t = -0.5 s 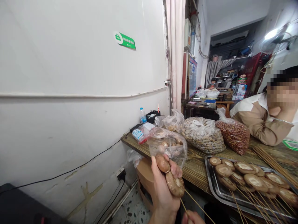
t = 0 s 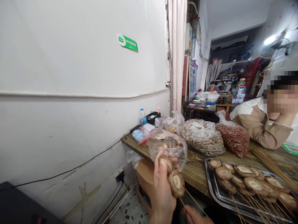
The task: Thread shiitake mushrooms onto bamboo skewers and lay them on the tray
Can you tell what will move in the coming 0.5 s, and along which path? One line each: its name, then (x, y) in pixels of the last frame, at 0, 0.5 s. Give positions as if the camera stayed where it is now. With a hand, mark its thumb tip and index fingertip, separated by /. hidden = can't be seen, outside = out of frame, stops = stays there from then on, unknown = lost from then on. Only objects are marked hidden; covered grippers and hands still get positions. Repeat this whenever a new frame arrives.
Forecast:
smaller shiitake mushroom: (165, 164) (174, 178)
large shiitake mushroom on a bamboo skewer: (176, 184) (190, 202)
left hand: (161, 160)/(163, 151) (179, 174)/(178, 167)

